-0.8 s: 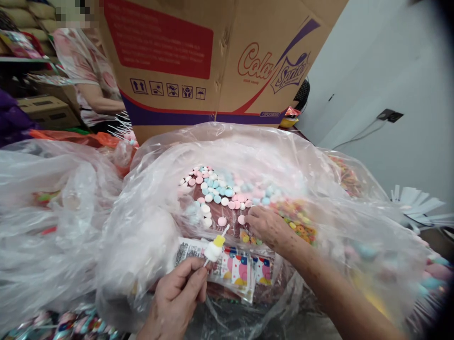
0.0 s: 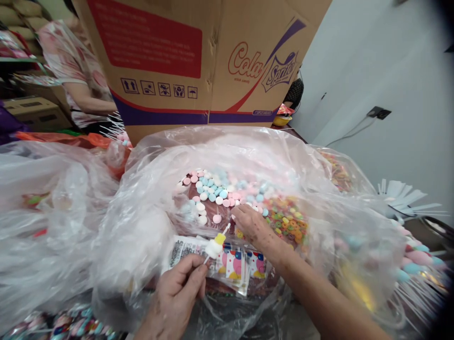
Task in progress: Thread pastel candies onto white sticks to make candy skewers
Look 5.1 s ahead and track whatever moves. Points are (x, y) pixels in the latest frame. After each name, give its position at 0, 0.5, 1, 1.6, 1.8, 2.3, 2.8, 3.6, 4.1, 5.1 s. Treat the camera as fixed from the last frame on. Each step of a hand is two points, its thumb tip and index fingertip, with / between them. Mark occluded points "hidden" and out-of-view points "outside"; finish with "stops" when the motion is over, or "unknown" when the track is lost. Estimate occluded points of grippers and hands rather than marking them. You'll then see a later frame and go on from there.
white stick candy skewer: (214, 248) (223, 247) (224, 247) (223, 248) (226, 251) (225, 251) (230, 256) (239, 264) (236, 260) (215, 262)
pair of pink candies: (234, 216) (242, 222) (238, 228) (231, 237) (232, 240) (233, 236) (240, 242) (251, 252) (244, 247) (225, 246)
small yellow ring candy: hidden hidden hidden hidden hidden hidden hidden (263, 240) (252, 242) (230, 237)
left hand: (207, 264)/(205, 282) (214, 261)/(209, 284) (213, 264)/(216, 279) (217, 260)/(216, 277) (222, 262)/(220, 278) (220, 263)/(217, 284) (227, 269)/(222, 289) (229, 277)/(228, 295) (226, 273)/(225, 292) (208, 272)/(210, 297)
right hand: (238, 219)/(231, 221) (243, 222)/(238, 216) (239, 229)/(230, 220) (234, 239)/(220, 233) (234, 243)/(220, 233) (291, 244)/(287, 250) (297, 246)/(296, 255) (262, 245)/(261, 236) (258, 249)/(248, 240) (219, 197)/(215, 199)

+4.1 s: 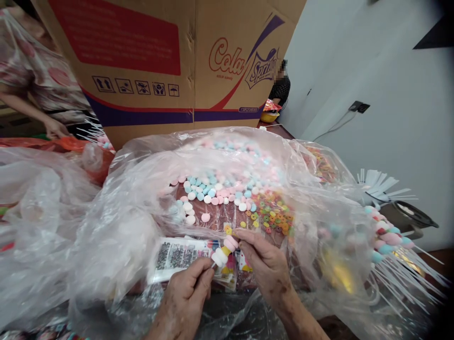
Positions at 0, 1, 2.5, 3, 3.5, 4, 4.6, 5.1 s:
white stick candy skewer: (221, 256) (203, 259) (196, 252) (194, 250) (200, 247) (201, 247) (201, 247) (210, 244)
pair of pink candies: (231, 243) (210, 243) (203, 236) (202, 233) (209, 233) (209, 233) (210, 233) (231, 231)
small yellow ring candy: (236, 237) (215, 234) (208, 226) (208, 223) (214, 224) (215, 224) (214, 227) (235, 225)
pair of blue candies: hidden hidden (224, 213) (221, 213) (220, 215) (220, 214) (215, 221) (223, 224)
left hand: (212, 270)/(211, 288) (192, 270)/(195, 295) (187, 265)/(187, 284) (186, 263)/(186, 283) (190, 261)/(193, 272) (192, 261)/(191, 279) (196, 259)/(201, 268) unknown
right hand: (242, 243)/(232, 236) (205, 195)/(202, 197) (229, 212)/(222, 215) (229, 216)/(220, 214) (220, 217)/(222, 212) (220, 217)/(221, 209) (223, 225)/(207, 217) (232, 231)/(215, 218)

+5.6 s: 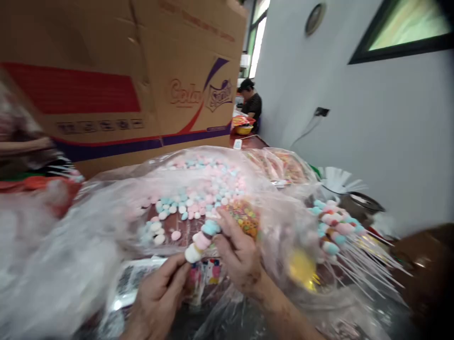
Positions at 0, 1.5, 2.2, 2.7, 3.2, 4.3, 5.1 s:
white stick candy skewer: (196, 251) (342, 232) (329, 233) stops
pair of pink candies: (203, 240) (341, 233) hidden hidden hidden hidden hidden
pair of blue candies: (211, 228) (341, 215) hidden hidden hidden hidden hidden
printed clear candy wrapper: hidden hidden (172, 279) (173, 278) (180, 282) (201, 310) (205, 310)
right hand: (214, 238)/(205, 217) (339, 239)/(328, 216) unknown

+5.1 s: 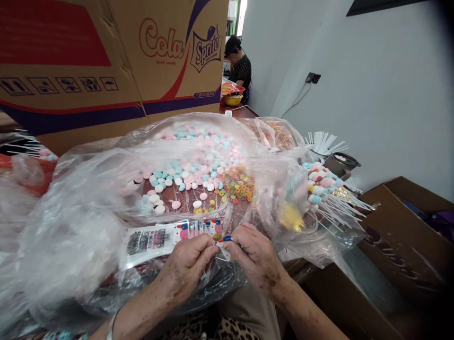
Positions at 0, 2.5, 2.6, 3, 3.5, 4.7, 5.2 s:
white stick candy skewer: (323, 181) (323, 188) (320, 185) (305, 207) (256, 229) (234, 238) (224, 252)
pair of pink candies: hidden hidden hidden (293, 206) (243, 233) (225, 244) (213, 259)
small yellow ring candy: hidden hidden hidden (284, 204) (235, 233) hidden hidden
pair of blue candies: hidden hidden hidden (273, 202) (225, 234) (211, 252) hidden
printed clear candy wrapper: (218, 253) hidden (226, 248) (208, 242) (201, 245) (203, 260) (203, 262)
right hand: (227, 240)/(238, 258) (337, 200)/(333, 201) (339, 200)/(335, 203) (331, 214)/(322, 208) (291, 222)/(277, 219) (258, 222)/(256, 229) (243, 237)/(247, 249)

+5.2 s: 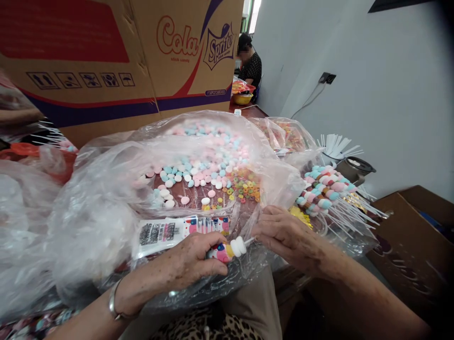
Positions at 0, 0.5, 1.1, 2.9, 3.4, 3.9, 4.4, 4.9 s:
white stick candy skewer: (233, 248) (221, 261) (213, 247) (229, 233) (223, 235) (219, 237) (223, 243) (238, 247)
pair of blue candies: hidden hidden hidden hidden hidden (207, 262) (209, 270) (223, 269)
printed clear candy wrapper: (213, 257) (214, 272) (214, 250) (233, 234) (220, 239) (214, 245) (217, 253) (232, 256)
gold twist tie: hidden hidden hidden hidden hidden hidden (306, 212) (313, 204)
left hand: (229, 268)/(225, 262) (236, 262)/(230, 269) (227, 224)/(223, 244) (234, 230)/(235, 240) (242, 223)/(228, 237) (236, 221)/(227, 234) (242, 229)/(231, 239) (255, 231)/(246, 244)
right hand: (253, 235)/(256, 248) (236, 249)/(245, 260) (228, 227)/(226, 223) (271, 223)/(265, 225) (306, 216)/(302, 221) (317, 212)/(310, 217) (314, 212)/(308, 217) (321, 203)/(311, 207)

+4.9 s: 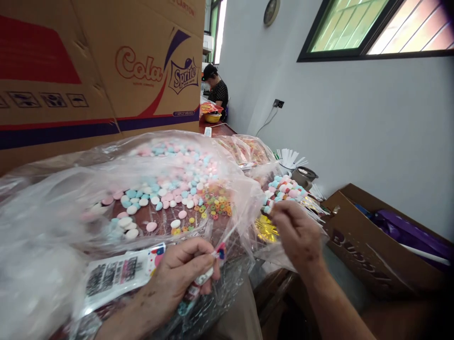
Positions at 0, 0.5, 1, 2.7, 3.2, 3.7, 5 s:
white stick candy skewer: (201, 275) (187, 271) (184, 271) (157, 249) hidden hidden hidden
pair of blue candies: (185, 306) (172, 313) (165, 306) hidden outside hidden hidden
printed clear candy wrapper: (195, 287) (181, 287) (176, 285) (154, 254) outside hidden hidden
gold twist tie: (270, 215) (192, 238) (190, 239) (158, 243) hidden hidden hidden
left hand: (218, 253)/(212, 269) (202, 245)/(197, 254) (202, 241)/(195, 254) (170, 214)/(177, 223) unknown
right hand: (275, 214)/(269, 218) (208, 246)/(206, 259) (201, 258)/(194, 251) (171, 238)/(172, 252) (171, 256)/(172, 254) (187, 258)/(187, 257) (184, 257)/(180, 248)

